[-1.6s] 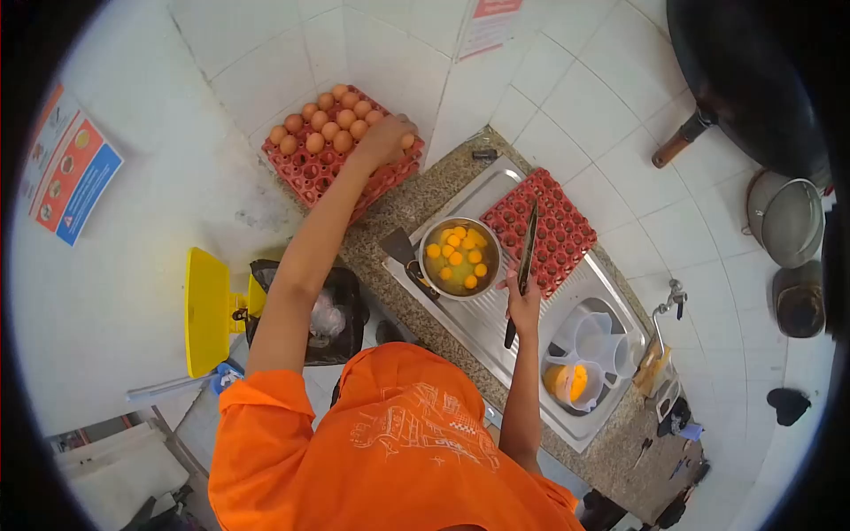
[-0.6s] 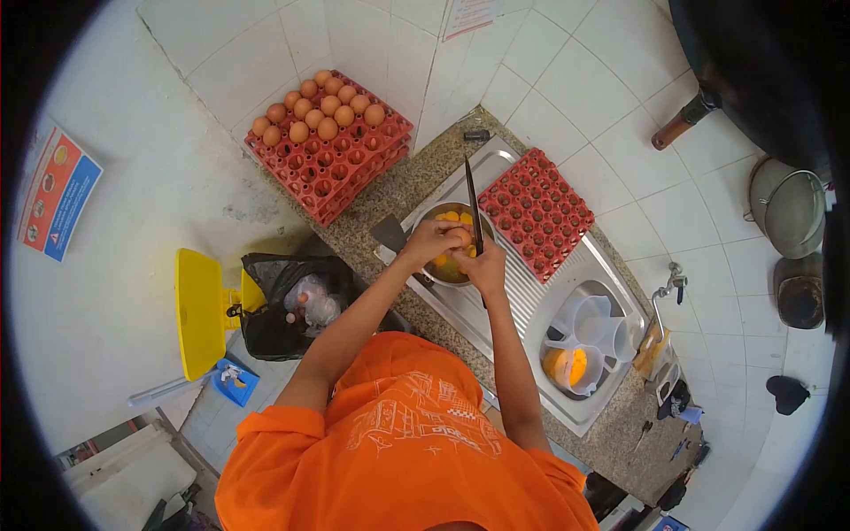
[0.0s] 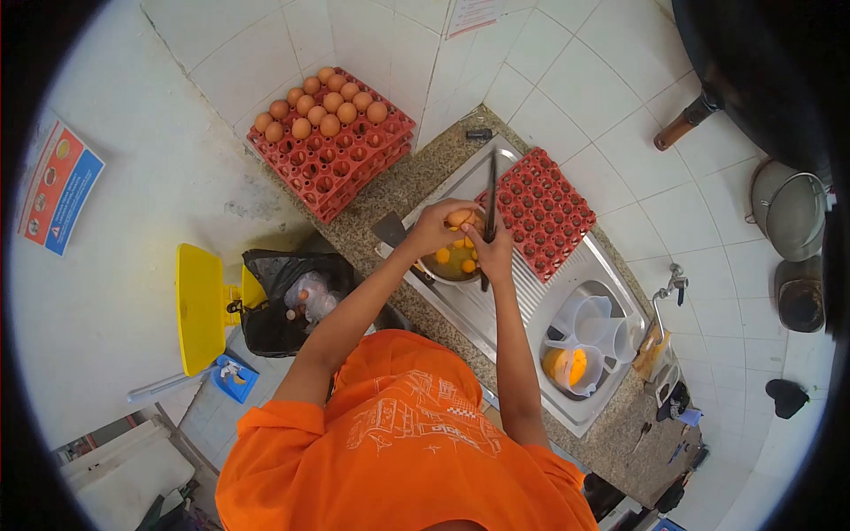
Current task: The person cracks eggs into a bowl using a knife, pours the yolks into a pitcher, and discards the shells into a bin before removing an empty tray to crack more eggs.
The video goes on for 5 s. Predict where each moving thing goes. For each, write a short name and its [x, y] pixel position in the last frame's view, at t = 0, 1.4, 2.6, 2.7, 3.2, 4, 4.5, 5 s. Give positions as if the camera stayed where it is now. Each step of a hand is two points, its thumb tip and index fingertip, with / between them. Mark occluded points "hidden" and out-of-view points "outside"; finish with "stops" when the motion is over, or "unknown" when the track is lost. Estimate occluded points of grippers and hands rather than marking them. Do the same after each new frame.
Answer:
black-handled kitchen knife: [490, 223] [469, 253] [501, 228] [519, 244] [512, 235] [481, 244] [484, 225] [507, 236]
brown egg: [274, 131] [445, 235] [407, 216] [357, 242] hidden hidden hidden hidden
brown egg: [301, 127] [301, 127] [301, 127] [301, 127] [300, 125] [453, 234] [466, 230] [400, 232]
left hand: [465, 231]/[473, 206] [437, 226]/[449, 225] [425, 238]/[418, 204] [366, 252]/[359, 216] [313, 129]/[302, 116] [450, 224]/[459, 224] [463, 235]/[467, 216] [414, 248]/[406, 221]
right hand: [470, 225]/[483, 206] [466, 264]/[466, 261] [487, 227]/[498, 212] [505, 241]/[512, 228] [496, 241]/[498, 238] [468, 251]/[474, 248] [470, 240]/[479, 217] [496, 230]/[499, 219]

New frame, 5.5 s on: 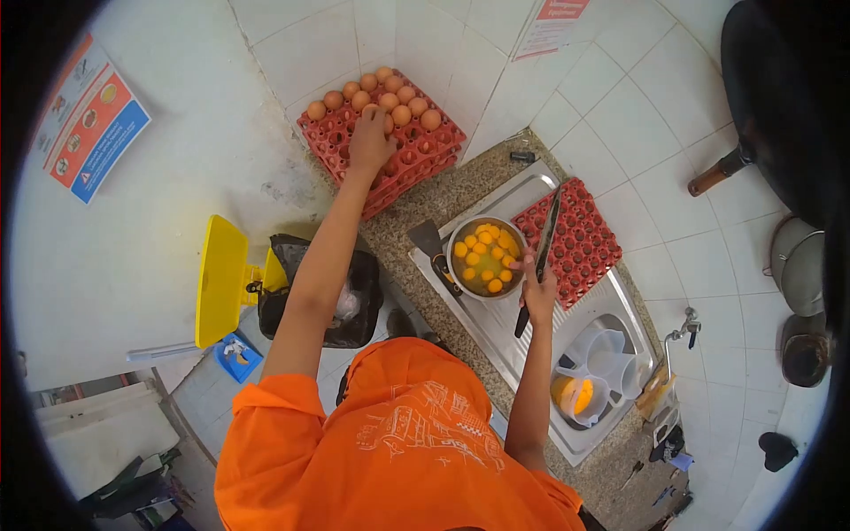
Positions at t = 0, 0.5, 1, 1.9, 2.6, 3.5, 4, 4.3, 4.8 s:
black-handled kitchen knife: [542, 260] [510, 278] [513, 262] [524, 247] [544, 263] [504, 269] [512, 252] [524, 256] [552, 278]
brown egg: [384, 123] [472, 223] [487, 262] [503, 241] hidden hidden hidden hidden hidden
brown egg: [371, 112] [371, 112] [371, 112] [371, 112] [372, 112] [486, 252] [498, 251] [505, 244] [327, 281]
left hand: [395, 133]/[384, 107] [476, 229]/[477, 213] [491, 252]/[496, 252] [497, 253]/[513, 230] [379, 122]/[375, 98] [481, 238]/[489, 241] [492, 259]/[496, 244] [500, 256]/[514, 231] [376, 221]/[364, 190]
right hand: [530, 257]/[526, 252] [508, 286]/[506, 286] [502, 268]/[507, 265] [508, 246]/[526, 227] [536, 263]/[537, 251] [495, 276]/[495, 278] [496, 266]/[507, 248] [510, 253]/[518, 235] [536, 275]/[539, 266]

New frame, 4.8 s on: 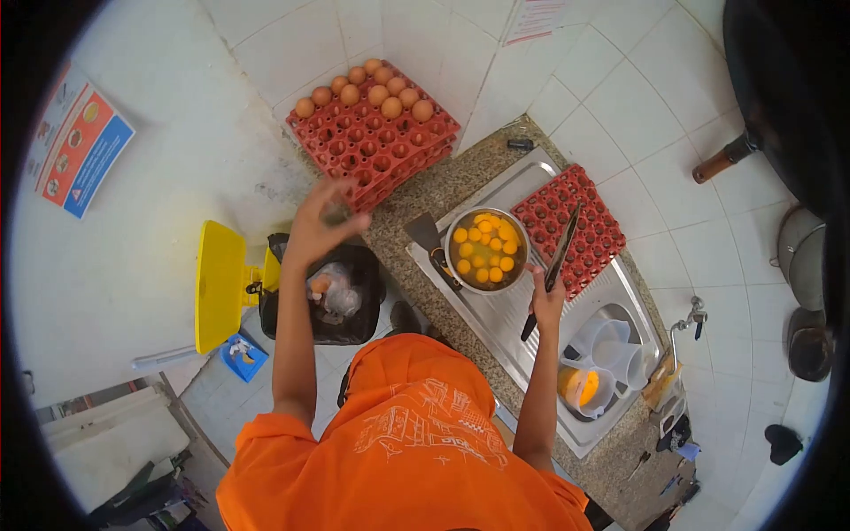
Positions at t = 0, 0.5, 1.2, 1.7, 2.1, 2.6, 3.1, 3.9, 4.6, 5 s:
black-handled kitchen knife: [554, 271] [542, 262] [509, 257] [515, 241] [524, 241] [540, 250] [544, 282] [505, 254] [520, 240] [518, 242]
brown egg: [392, 108] [393, 105] [482, 247] [499, 244] [484, 233] hidden hidden hidden hidden hidden
brown egg: [422, 110] [422, 110] [422, 110] [422, 110] [422, 110] [422, 110] [427, 114] [486, 243] [497, 242] [501, 245]
left hand: [366, 220]/[353, 188] [405, 112]/[393, 93] [480, 234]/[489, 235] [494, 252]/[502, 236] [488, 249]/[489, 223] [403, 143]/[402, 117] [431, 122]/[430, 102] [478, 236]/[489, 237] [492, 253]/[496, 236] [487, 258]/[501, 234]
right hand: [536, 268]/[540, 258] [525, 268]/[524, 261] [496, 265]/[500, 260] [502, 254]/[512, 230] [500, 242]/[516, 223] [516, 253]/[521, 244] [525, 284]/[528, 277] [502, 260]/[499, 258] [496, 253]/[505, 234] [505, 250]/[515, 231]

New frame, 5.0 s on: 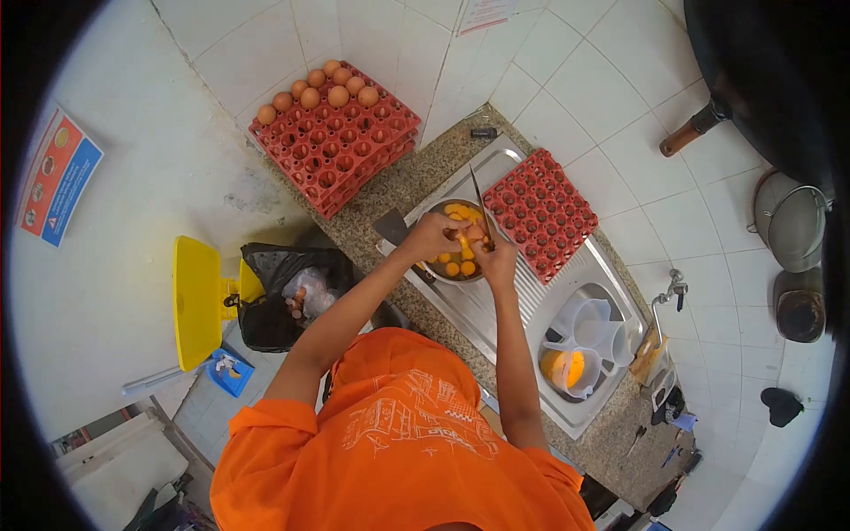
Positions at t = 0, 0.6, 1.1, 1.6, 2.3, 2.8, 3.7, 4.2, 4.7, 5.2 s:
black-handled kitchen knife: [487, 230] [471, 236] [466, 236] [539, 296] [508, 297] stops
round steel bowl: [458, 240] [458, 240] [458, 240] [458, 240] [458, 240] [459, 244] [595, 393] [597, 414] [597, 411] [605, 411]
brown egg: [469, 234] [458, 239] [438, 236] [289, 295] hidden hidden hidden hidden hidden hidden
left hand: [456, 247]/[469, 223] [430, 218]/[426, 199] [430, 223]/[442, 225] [274, 251]/[277, 248] [335, 262]/[338, 258] [328, 281]/[330, 278] [330, 317]/[330, 317] [333, 308]/[335, 308] stops
right hand: [474, 239]/[483, 219] [449, 253]/[466, 231] [439, 247]/[452, 217] [517, 292]/[524, 290] [499, 291]/[515, 281] [468, 276]/[472, 265] [574, 417]/[578, 412] [578, 431]/[580, 425] [580, 429]/[582, 425] [587, 428]/[592, 427]

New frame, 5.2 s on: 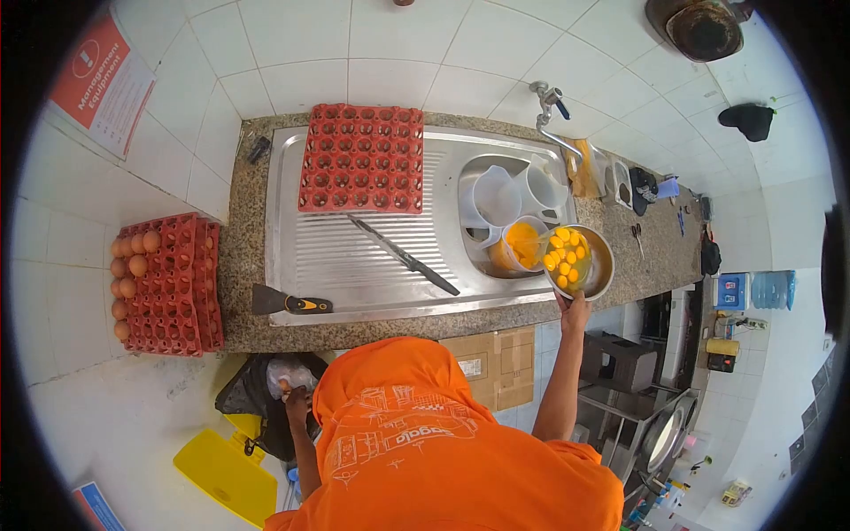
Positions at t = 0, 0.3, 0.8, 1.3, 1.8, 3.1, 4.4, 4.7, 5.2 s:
black-handled kitchen knife: [405, 258] [405, 258] [405, 258] [405, 258] [405, 258] [405, 258] [405, 258] [404, 255] [424, 258]
round steel bowl: [579, 263] [582, 261] [587, 258] [586, 251] [587, 234] [534, 189] [321, 266] [307, 270] [307, 270]
brown egg: [121, 329] [121, 329] [121, 329] [121, 329] [121, 329] [121, 329] [121, 329] [117, 327] [188, 325]
left hand: [304, 388]/[306, 385] [304, 389]/[307, 386] [303, 388]/[306, 385] [302, 392]/[305, 388] [302, 388]/[305, 385] [305, 393]/[307, 387] [130, 366]/[126, 368] [127, 324]/[115, 321] [190, 332]/[175, 315]
right hand: [578, 287]/[583, 281] [580, 285]/[586, 279] [580, 283]/[579, 274] [578, 279]/[574, 269] [584, 262]/[579, 253] [543, 225]/[570, 207] [360, 273]/[358, 269] [373, 270]/[386, 251] [418, 277]/[417, 261]

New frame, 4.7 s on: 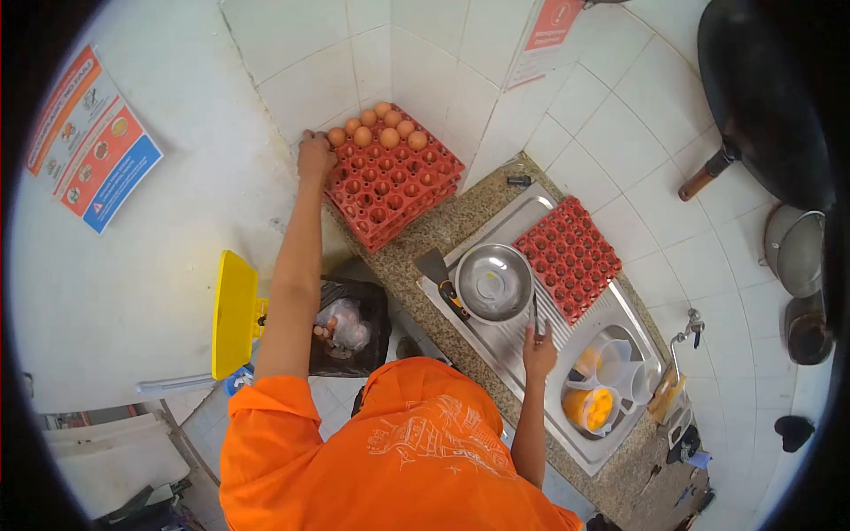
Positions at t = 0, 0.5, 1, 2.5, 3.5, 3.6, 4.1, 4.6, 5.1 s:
black-handled kitchen knife: [537, 340] [541, 354] [515, 302] [519, 273] [545, 299] [546, 307] [513, 304] [515, 292] [521, 274]
brown egg: [320, 141] [415, 215] [492, 286] [503, 271] hidden hidden hidden hidden hidden
brown egg: [336, 137] [336, 137] [336, 137] [336, 137] [324, 138] [325, 137] [450, 213] [494, 282] [503, 275]
left hand: [329, 150]/[323, 136] [414, 220]/[412, 199] [487, 277]/[497, 279] [498, 280]/[512, 256] [341, 146]/[331, 128] [343, 145]/[332, 126] [458, 223]/[454, 198] [491, 274]/[498, 273] [499, 286]/[507, 265]
right hand: [521, 328]/[534, 326] [533, 361]/[542, 351] [509, 314]/[510, 311] [514, 276]/[520, 253] [533, 296]/[532, 286] [534, 305]/[531, 298] [511, 313]/[510, 307] [508, 300]/[514, 297] [516, 281]/[521, 263]

